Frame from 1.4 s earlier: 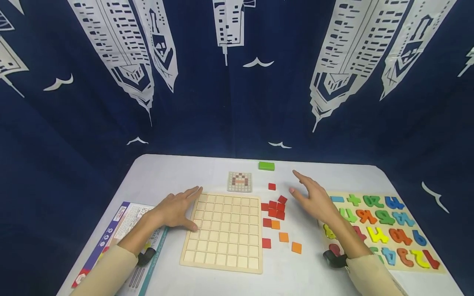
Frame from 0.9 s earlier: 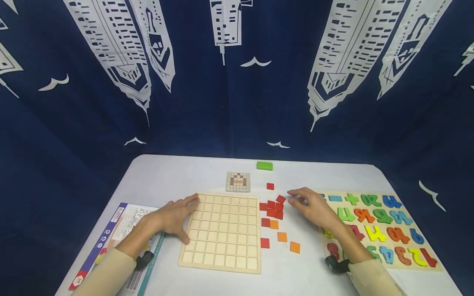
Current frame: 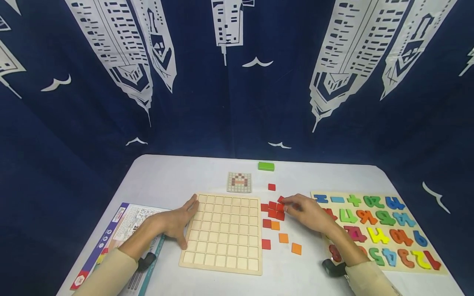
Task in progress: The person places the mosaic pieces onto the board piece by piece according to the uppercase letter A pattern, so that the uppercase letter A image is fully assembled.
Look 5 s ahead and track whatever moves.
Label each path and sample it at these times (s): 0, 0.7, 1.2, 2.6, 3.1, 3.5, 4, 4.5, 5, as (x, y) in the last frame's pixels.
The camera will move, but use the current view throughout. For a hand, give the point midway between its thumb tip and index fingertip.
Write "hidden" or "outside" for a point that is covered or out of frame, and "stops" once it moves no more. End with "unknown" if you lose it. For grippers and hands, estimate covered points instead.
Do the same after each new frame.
right hand: (287, 206) (285, 206) (285, 206) (285, 202) (283, 194) (280, 188) (277, 190) stops

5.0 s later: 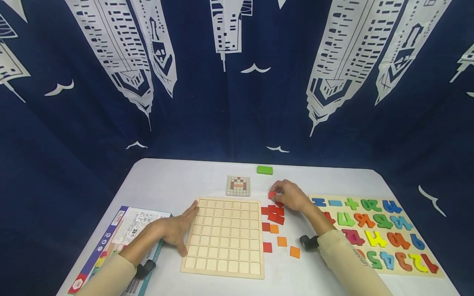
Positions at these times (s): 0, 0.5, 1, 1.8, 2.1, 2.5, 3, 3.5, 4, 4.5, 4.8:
red square mosaic tile: (273, 195) (273, 195) (273, 195) (271, 196) (271, 195) (266, 193) (256, 196) (245, 200) (232, 203) (228, 204) (228, 205)
right hand: (277, 196) (277, 196) (277, 196) (277, 196) (276, 195) (271, 192) (262, 195) (251, 199) (238, 200) (234, 201) (233, 202)

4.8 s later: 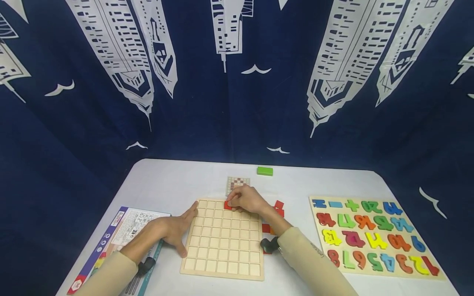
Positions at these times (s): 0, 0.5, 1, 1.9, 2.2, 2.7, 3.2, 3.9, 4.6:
right hand: (233, 203) (233, 204) (234, 204) (234, 204) (234, 202) (250, 196) (276, 196) (283, 204) (283, 203)

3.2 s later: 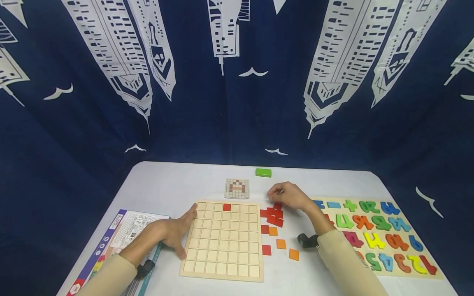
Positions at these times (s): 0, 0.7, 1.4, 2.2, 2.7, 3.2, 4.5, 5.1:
red square mosaic tile: (278, 206) (278, 205) (276, 204) (277, 203) (275, 201) (273, 200) (250, 200) (238, 205)
right hand: (275, 197) (282, 205) (282, 204) (281, 202) (279, 199) (276, 197) (254, 198) (241, 202)

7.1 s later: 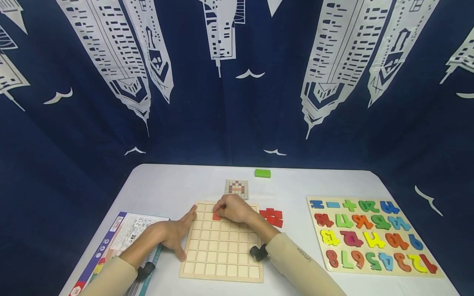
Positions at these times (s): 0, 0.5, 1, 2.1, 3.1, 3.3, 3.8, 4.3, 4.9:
right hand: (221, 213) (221, 213) (221, 214) (228, 212) (270, 205) (273, 207) (273, 210) stops

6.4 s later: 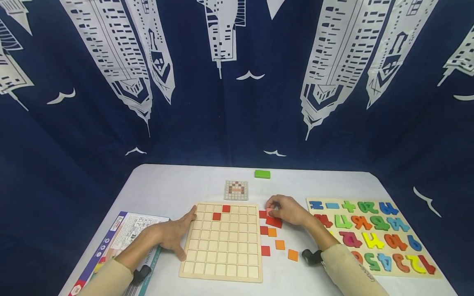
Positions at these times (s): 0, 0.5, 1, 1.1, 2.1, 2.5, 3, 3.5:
red square mosaic tile: (270, 210) (270, 211) (271, 211) (271, 211) (273, 210) (272, 209) (266, 210) (254, 213)
right hand: (273, 212) (273, 211) (274, 211) (274, 211) (275, 211) (275, 210) (270, 208) (258, 209)

